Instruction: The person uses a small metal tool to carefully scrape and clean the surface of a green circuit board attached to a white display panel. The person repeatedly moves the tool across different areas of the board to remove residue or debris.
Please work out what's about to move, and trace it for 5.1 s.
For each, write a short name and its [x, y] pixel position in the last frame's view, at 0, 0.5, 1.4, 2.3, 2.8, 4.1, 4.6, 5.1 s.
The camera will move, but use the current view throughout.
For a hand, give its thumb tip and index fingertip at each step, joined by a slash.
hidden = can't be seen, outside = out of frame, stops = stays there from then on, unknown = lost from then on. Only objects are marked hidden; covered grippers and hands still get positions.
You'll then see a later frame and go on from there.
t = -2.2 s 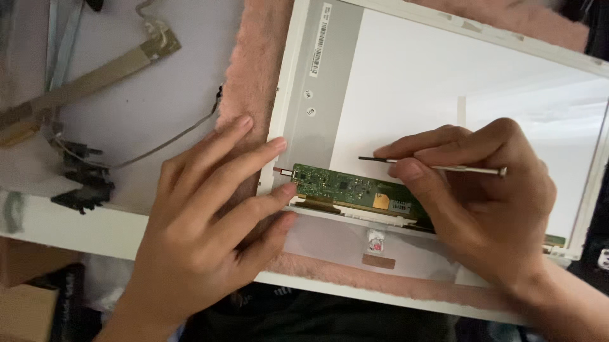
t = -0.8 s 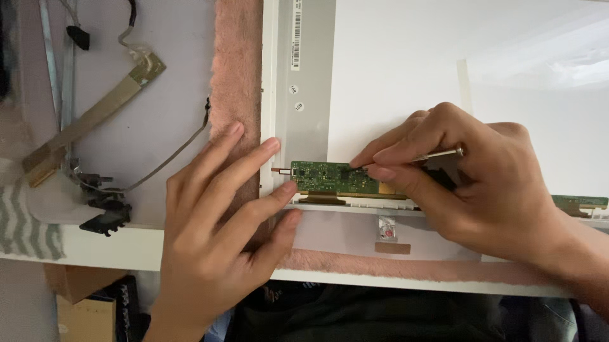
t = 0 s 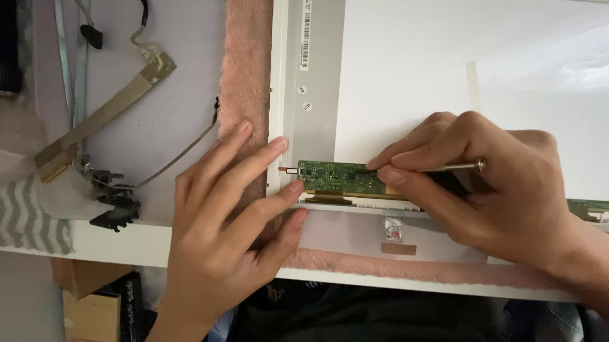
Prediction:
small metal precision screwdriver: [422, 170] [422, 186] [425, 185] [411, 193] [415, 188] [414, 166] [421, 160] [489, 159]
left hand: [300, 204]/[299, 194] [302, 203]/[297, 195] [293, 206]/[291, 195] [286, 210]/[282, 199] [286, 211]/[282, 200] [293, 207]/[288, 196] [295, 205]/[295, 197] [298, 204]/[295, 196]
right hand: [386, 176]/[407, 166] [382, 187]/[401, 185] [386, 190]/[411, 183] [377, 183]/[394, 189] [383, 186]/[401, 192] [386, 165]/[406, 162] [389, 167]/[412, 160] [471, 162]/[501, 176]

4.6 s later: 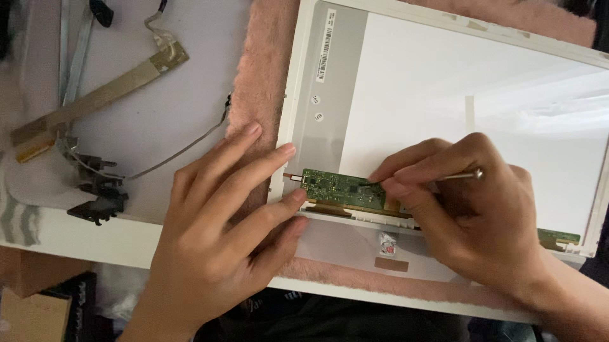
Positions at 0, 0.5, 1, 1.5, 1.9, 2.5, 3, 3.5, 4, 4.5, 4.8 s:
small metal precision screwdriver: [428, 180] [483, 185] [411, 238] [404, 227] [402, 226] [405, 227] [406, 228] [408, 227] [408, 226] [418, 224] [409, 214]
left hand: [301, 211]/[301, 204] [307, 210]/[304, 202] [326, 256]/[340, 235] [328, 253]/[338, 229] [331, 251]/[335, 232] [331, 251]/[334, 235] stops
right hand: [395, 183]/[420, 179] [466, 187]/[494, 202] [382, 220]/[386, 217] [369, 203]/[374, 200] [370, 201]/[374, 203] [374, 198]/[375, 201] [375, 198]/[375, 203] [372, 203]/[376, 202] [376, 197]/[376, 202] [383, 200]/[384, 200] [378, 189]/[376, 196]

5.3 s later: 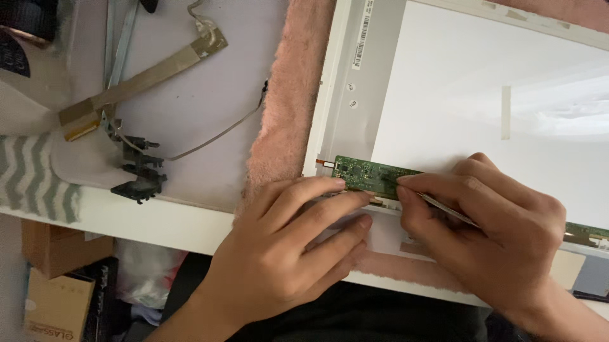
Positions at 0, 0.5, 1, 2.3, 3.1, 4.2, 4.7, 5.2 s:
small metal precision screwdriver: [442, 206] [441, 205] [438, 204] [444, 169] [444, 187] [437, 194] [465, 167] [464, 91]
right hand: [409, 178]/[408, 188] [412, 176]/[408, 184] [407, 174]/[403, 182] [399, 164]/[403, 169] [405, 170]/[410, 177] [400, 172]/[405, 182] [421, 178]/[428, 167] [467, 86]/[441, 101]

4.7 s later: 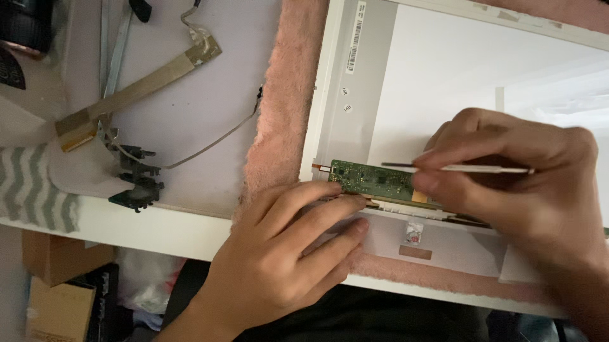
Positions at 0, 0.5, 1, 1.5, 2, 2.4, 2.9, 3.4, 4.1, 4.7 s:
small metal precision screwdriver: [457, 168] [454, 94] [385, 127] [387, 125] [393, 119] [392, 122] stops
right hand: [414, 180]/[421, 169] [456, 89]/[432, 104] [371, 143]/[381, 136] [370, 139]/[393, 139] [370, 129]/[395, 136] [368, 130]/[397, 136] [368, 131]/[401, 138] [364, 129]/[396, 136] stops

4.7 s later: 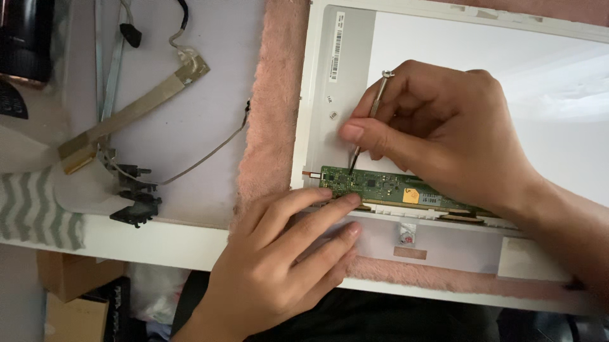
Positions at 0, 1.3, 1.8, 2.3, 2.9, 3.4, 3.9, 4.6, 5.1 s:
right hand: [345, 133]/[379, 138] [346, 141]/[379, 142] [343, 142]/[380, 139] [345, 131]/[387, 135] [341, 145]/[384, 142] [346, 147]/[382, 138] stops

